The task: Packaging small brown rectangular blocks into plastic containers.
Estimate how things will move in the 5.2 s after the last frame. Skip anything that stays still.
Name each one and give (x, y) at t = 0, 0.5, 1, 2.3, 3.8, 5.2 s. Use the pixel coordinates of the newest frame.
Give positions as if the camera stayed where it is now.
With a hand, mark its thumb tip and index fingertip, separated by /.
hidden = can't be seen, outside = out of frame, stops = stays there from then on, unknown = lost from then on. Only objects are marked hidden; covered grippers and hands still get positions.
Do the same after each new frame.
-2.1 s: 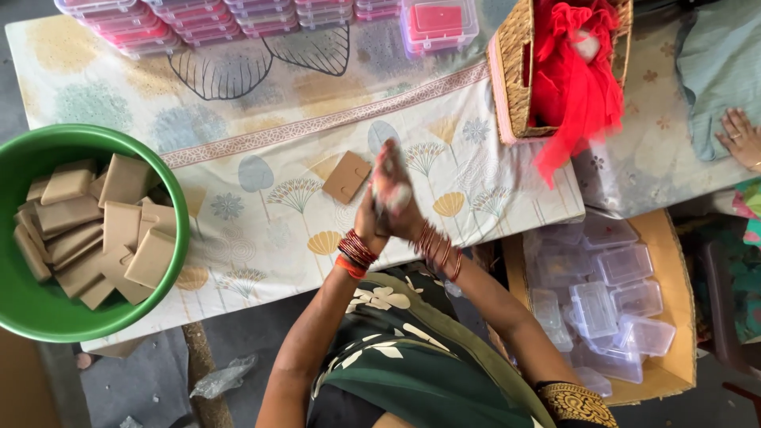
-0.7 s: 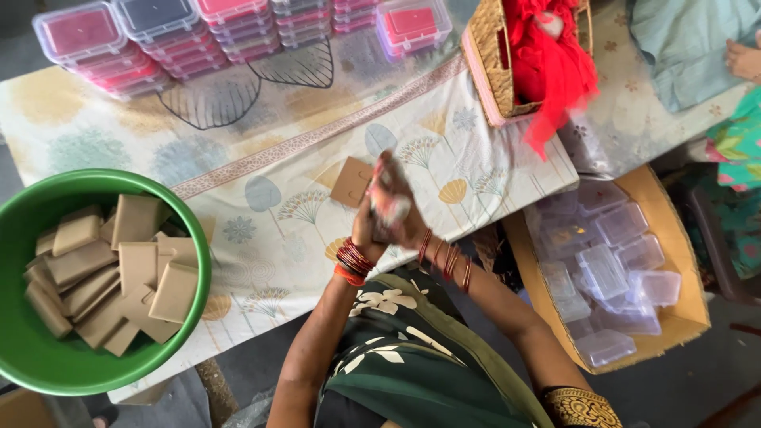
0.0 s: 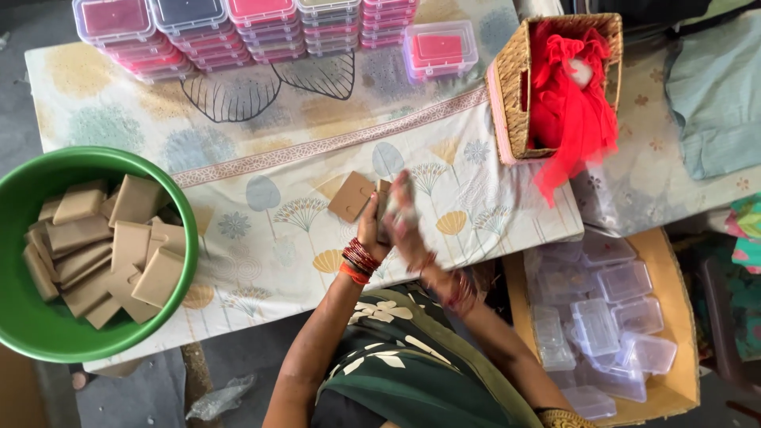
brown rectangular block: (383, 207) (394, 205) (379, 186) (375, 203) (358, 187) (380, 204)
floral cloth: (397, 209) (384, 210) (377, 218) (407, 160) (379, 208) (388, 172)
left hand: (375, 193)/(393, 187) (364, 190)/(385, 182) (362, 180)/(378, 175) (350, 183)/(381, 180) (348, 184)/(364, 180) (366, 196)/(382, 181)
right hand: (386, 208)/(392, 180) (380, 181)/(389, 148) (384, 183)/(388, 147) (397, 162)/(398, 171) (372, 208)/(370, 185) (378, 176)/(373, 147)

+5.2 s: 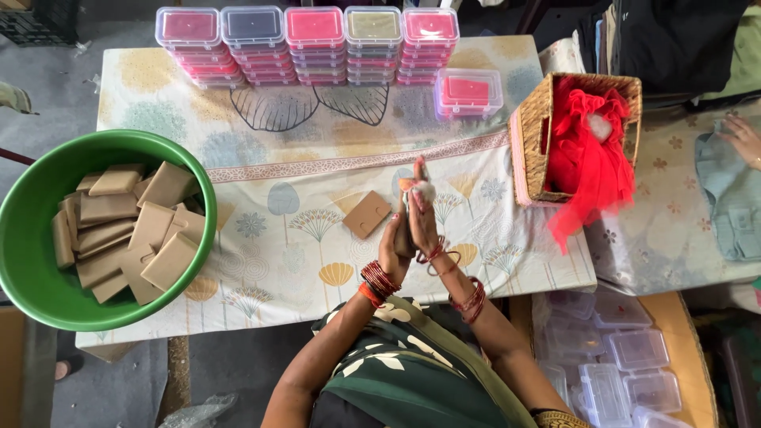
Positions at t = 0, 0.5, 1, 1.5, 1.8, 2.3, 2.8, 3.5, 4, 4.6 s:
brown rectangular block: (403, 228) (405, 229) (402, 235) (399, 240) (385, 215) (389, 221) (394, 227) hidden hidden hidden
floral cloth: (416, 196) (420, 200) (414, 200) (409, 204) (395, 229) (396, 233) (459, 187) (386, 216) (389, 225) (381, 224)
left hand: (392, 217)/(408, 208) (396, 216)/(414, 207) (388, 208)/(407, 199) (386, 213)/(407, 206) (376, 200)/(391, 188) (375, 201)/(395, 199) (381, 206)/(396, 200) (366, 210)/(383, 201) (370, 213)/(388, 207) (361, 217)/(379, 206)
right hand: (406, 198)/(406, 173) (411, 193)/(412, 166) (406, 209)/(403, 205) (402, 216)/(402, 206) (381, 244)/(396, 211) (394, 244)/(395, 219) (448, 188)/(461, 171) (381, 236)/(387, 214) (387, 238)/(388, 220) (383, 245)/(391, 213)

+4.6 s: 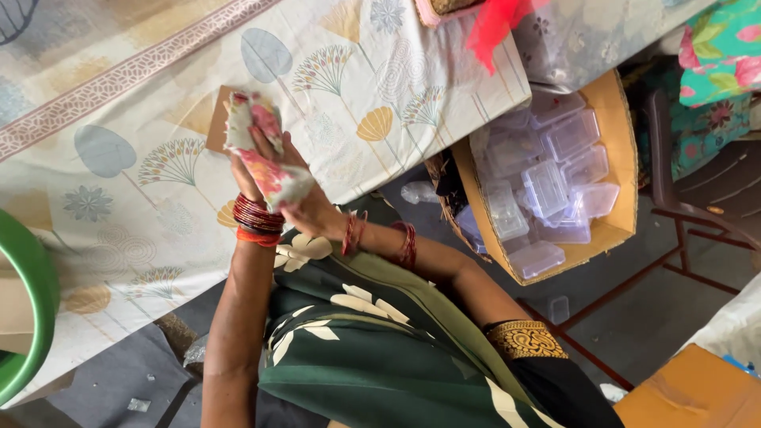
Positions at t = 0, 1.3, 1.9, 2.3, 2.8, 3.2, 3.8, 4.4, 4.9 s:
brown rectangular block: hidden hidden hidden hidden (275, 184) (290, 190) hidden hidden (282, 220)
floral cloth: (262, 150) (282, 142) (278, 171) (290, 148) (323, 111) (333, 109) (327, 145) (318, 161) (308, 147)
left hand: (235, 139)/(254, 110) (256, 143)/(283, 124) (247, 132)/(275, 111) (264, 133)/(290, 112) (278, 144)/(274, 126) (318, 163)/(286, 135) (302, 128)/(316, 122) (292, 144)/(312, 129) (320, 179)/(308, 143)
right hand: (278, 179)/(270, 127) (276, 159)/(268, 116) (277, 178)/(271, 124) (287, 162)/(273, 115) (327, 80)/(313, 85) (361, 80)/(332, 78) (343, 111)/(326, 84) (342, 114)/(324, 99) (340, 112)/(333, 81)

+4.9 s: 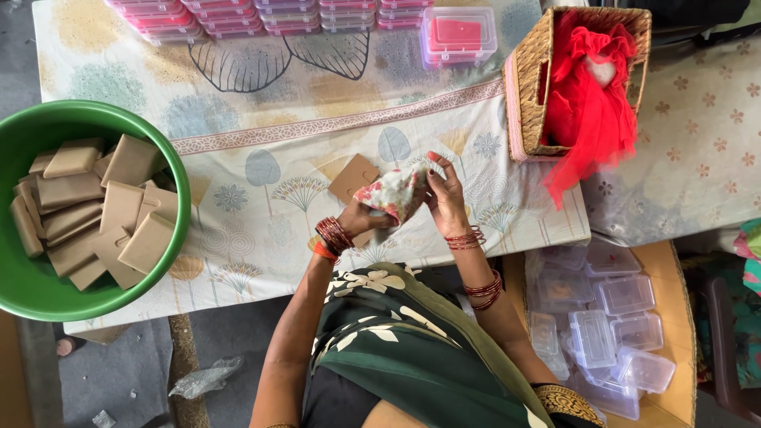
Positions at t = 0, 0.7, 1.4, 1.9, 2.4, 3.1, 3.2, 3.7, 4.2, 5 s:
floral cloth: (395, 194) (396, 181) (400, 176) (399, 173) (407, 167) (375, 187) (376, 186) (381, 204) (389, 201) (417, 181)
left hand: (393, 221)/(393, 194) (371, 173)/(366, 168) (373, 180)/(371, 174) (370, 176)/(364, 166) (378, 189)/(372, 160) (358, 197)/(322, 173) (362, 199)/(329, 171) (361, 200)/(363, 202) (359, 206)/(372, 198) (384, 191)/(393, 161)
right hand: (429, 173)/(429, 155) (419, 181)/(436, 140) (431, 170)/(436, 144) (417, 184)/(425, 141) (435, 166)/(431, 159) (406, 187)/(395, 178) (409, 184)/(395, 180) (404, 196)/(399, 190) (419, 193)/(415, 193) (412, 191)/(410, 183)

